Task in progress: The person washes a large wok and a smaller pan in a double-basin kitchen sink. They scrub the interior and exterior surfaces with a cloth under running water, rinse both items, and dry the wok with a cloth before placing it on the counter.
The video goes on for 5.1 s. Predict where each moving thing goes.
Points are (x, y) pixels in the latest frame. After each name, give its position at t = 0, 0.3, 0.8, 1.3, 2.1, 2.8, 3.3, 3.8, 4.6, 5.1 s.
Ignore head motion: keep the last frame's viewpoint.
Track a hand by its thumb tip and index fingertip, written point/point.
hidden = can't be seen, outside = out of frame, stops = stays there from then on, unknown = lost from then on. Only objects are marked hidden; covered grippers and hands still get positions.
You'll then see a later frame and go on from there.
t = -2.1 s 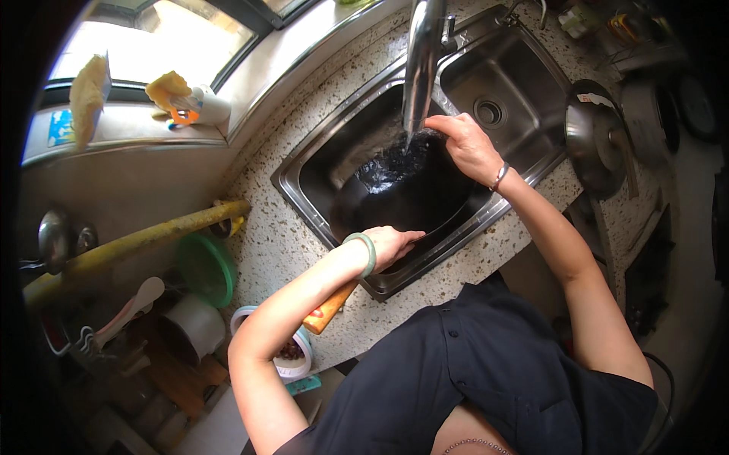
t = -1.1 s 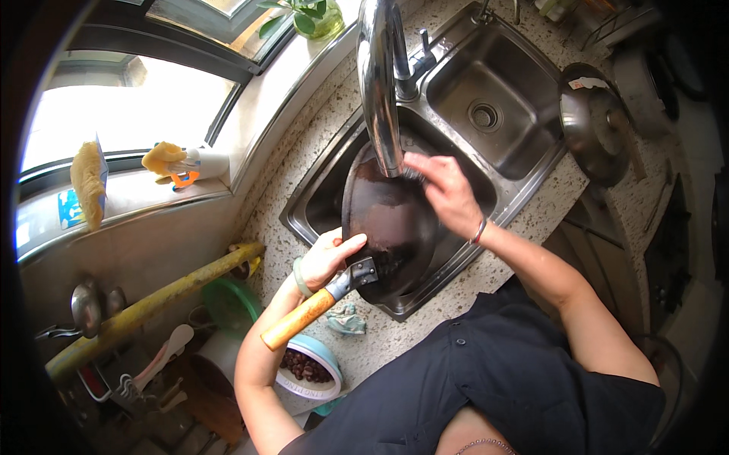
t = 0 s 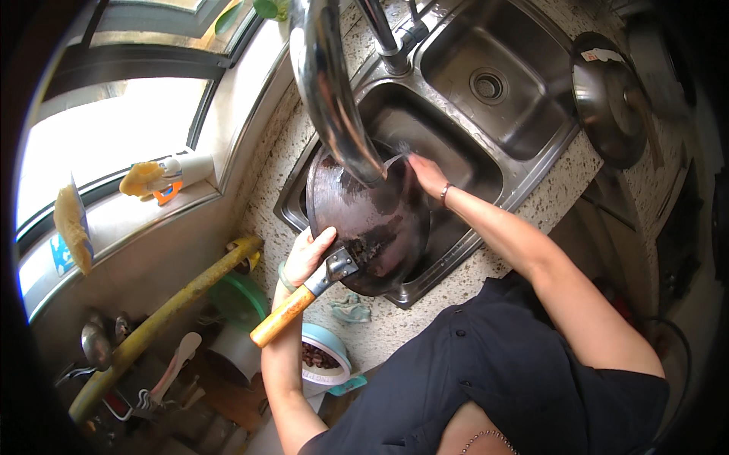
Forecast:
steel wool scrubber: (403, 152) (397, 201) (377, 153) (378, 158) (391, 186) (392, 156) (383, 167) (377, 181) (368, 142) (369, 147)
left hand: (331, 233)/(342, 222) (331, 235)/(343, 224) (300, 237)/(319, 215) (398, 260)/(374, 202) (399, 254)/(372, 197) (402, 254)/(373, 196) (401, 255)/(371, 198) (404, 255)/(369, 200) (393, 252)/(359, 202) (388, 253)/(346, 209)
right hand: (407, 158)/(403, 149) (399, 227)/(394, 196) (384, 169)/(384, 146) (390, 180)/(382, 160) (390, 215)/(387, 182) (387, 180)/(388, 158) (382, 195)/(380, 168) (377, 201)/(370, 175) (375, 160)/(370, 146) (362, 183)/(353, 159)

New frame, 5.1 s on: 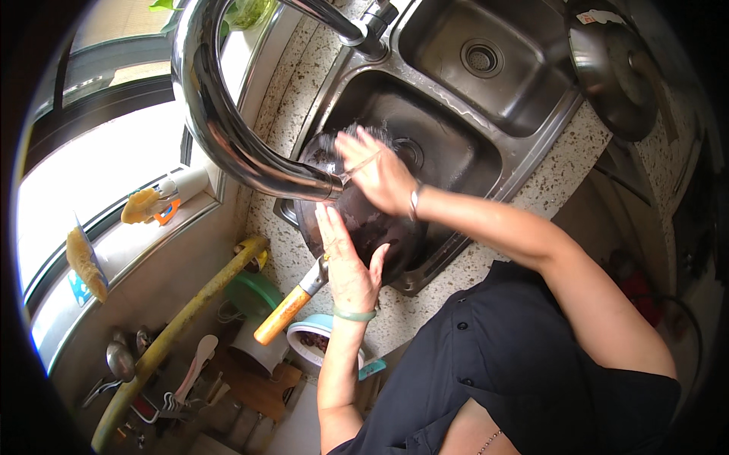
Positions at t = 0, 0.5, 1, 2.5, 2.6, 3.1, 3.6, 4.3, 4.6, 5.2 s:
black wok with wooden handle: (363, 208) (366, 206) (365, 209) (367, 227) stops
steel wool scrubber: (353, 140) (394, 137) (396, 142) (429, 164) stops
left hand: (383, 247)/(331, 210) (385, 247)/(351, 200) (383, 246)/(347, 199) (470, 245)/(462, 231) (483, 250)/(477, 241) (527, 287)/(525, 274) (528, 290)/(529, 274) (531, 278)/(536, 260) (533, 274)/(536, 257) (538, 328)/(549, 310)
right hand: (350, 178)/(340, 153) (396, 148)/(395, 137) (398, 150)/(400, 143) (460, 206)/(451, 201) (478, 224)/(470, 220) (560, 275)/(560, 266) (566, 276)/(567, 262) (547, 273)/(546, 258) (547, 278)/(545, 260) (556, 334)/(564, 320)

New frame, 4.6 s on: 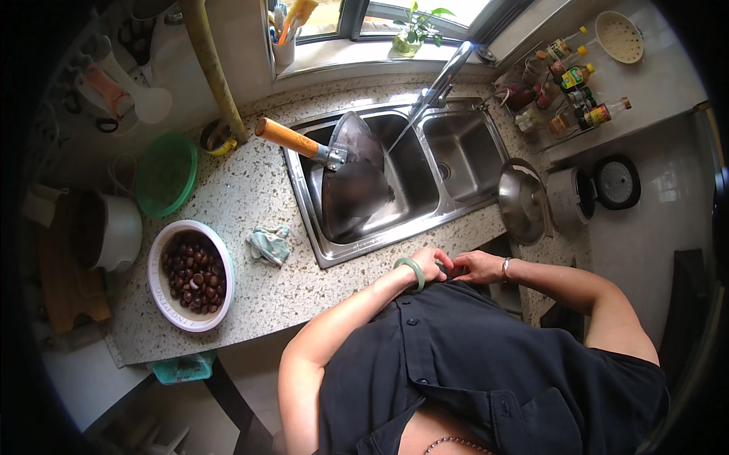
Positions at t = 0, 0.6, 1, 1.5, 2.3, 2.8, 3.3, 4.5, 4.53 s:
left hand: (443, 279)/(447, 267) (458, 294)/(468, 281) (433, 279)/(435, 277) (452, 294)/(448, 290) (417, 246)/(411, 243) (456, 299)/(454, 293) (462, 274)/(457, 270) (382, 187)/(383, 160) (380, 185)/(381, 158)
right hand: (454, 282)/(453, 274) (472, 306)/(475, 303) (452, 279)/(451, 282) (471, 297)/(476, 299) (475, 287)/(472, 283) (465, 309)/(466, 304) (475, 307)/(482, 299) (379, 152)/(371, 145) (377, 155)/(371, 146)

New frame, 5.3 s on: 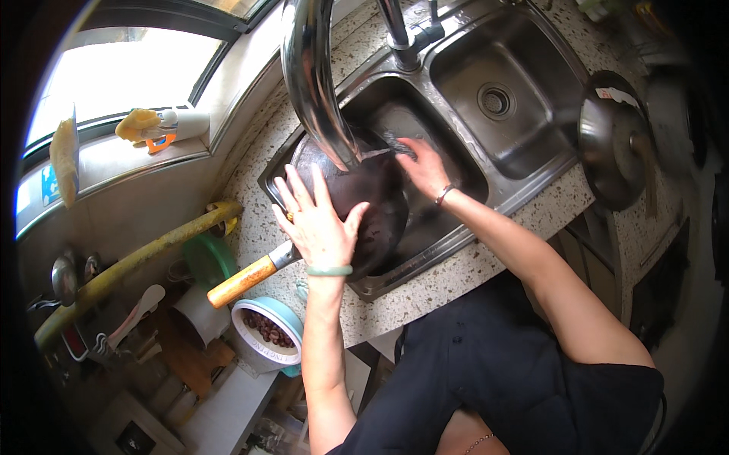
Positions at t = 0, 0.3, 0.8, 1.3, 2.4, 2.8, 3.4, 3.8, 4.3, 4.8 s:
black wok with wooden handle: (350, 202) (349, 199) (348, 199) (354, 195) (365, 186) (361, 196) (350, 197) (346, 200) (343, 199) (350, 204)
steel wool scrubber: (400, 147) (367, 129) (376, 142) (372, 131) (358, 112) (338, 141) (370, 126) (364, 156) (392, 177) (378, 138)
left hand: (360, 205)/(315, 166) (361, 195)/(312, 153) (359, 201)/(310, 155) (372, 208)/(326, 161) (383, 209)/(336, 160) (374, 210)/(337, 164) (359, 202)/(309, 160) (355, 201)/(312, 164) (349, 193)/(313, 165) (329, 222)/(311, 206)
right hand: (401, 157)/(402, 142) (375, 147)/(376, 129) (368, 155)/(365, 133) (382, 147)/(378, 128) (362, 124)/(358, 110) (354, 159)/(345, 136) (372, 138)/(369, 123) (368, 179)/(372, 150) (380, 200)/(395, 174) (376, 155)/(380, 136)

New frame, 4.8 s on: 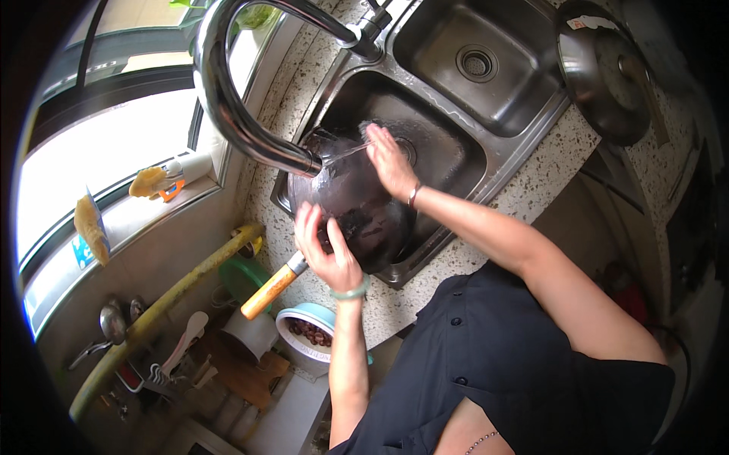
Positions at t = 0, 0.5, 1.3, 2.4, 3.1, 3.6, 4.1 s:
black wok with wooden handle: (354, 201) (353, 206) (352, 221) (360, 181) (360, 177) (363, 182) (357, 186)
steel wool scrubber: (370, 131) (357, 134) (338, 246) (338, 154) (343, 180) (350, 170) (337, 161)
left hand: (334, 224)/(314, 214) (308, 235)/(325, 215) (272, 258)/(300, 232) (311, 175)/(335, 155) (315, 178)/(340, 158) (317, 178)/(343, 153) (313, 189)/(339, 163)
right hand: (369, 148)/(369, 129) (361, 157)/(356, 136) (357, 269)/(334, 246) (352, 162)/(340, 148) (354, 200)/(337, 180) (367, 191)/(349, 170) (351, 171)/(340, 156)

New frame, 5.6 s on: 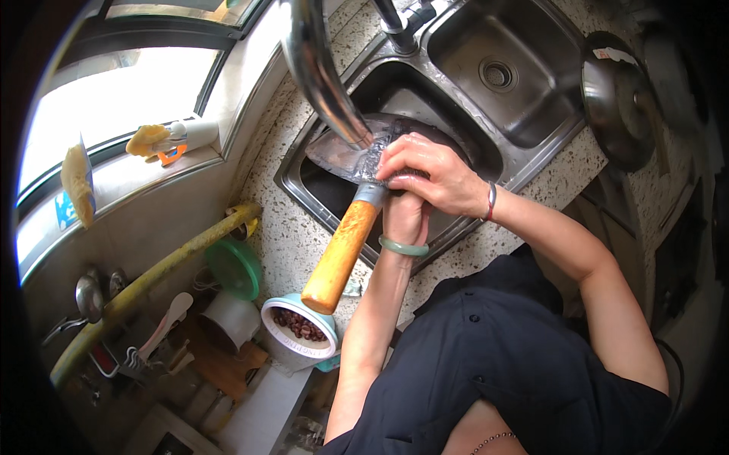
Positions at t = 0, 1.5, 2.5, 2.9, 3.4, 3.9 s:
black wok with wooden handle: (385, 155) (374, 189) (374, 200) (396, 215) (418, 193) (416, 198)
steel wool scrubber: (387, 159) (403, 139) (418, 140) (439, 124) (497, 159) hidden
left hand: (425, 174)/(417, 152) (365, 214)/(365, 194) (376, 224)/(369, 195) (394, 228)/(385, 192) (446, 257)/(459, 228) (468, 265)/(478, 238)
right hand: (394, 181)/(385, 171) (412, 170)/(398, 152) (425, 138)/(412, 127) (419, 101)/(413, 112) (475, 156)/(467, 147) (496, 173)/(481, 152)

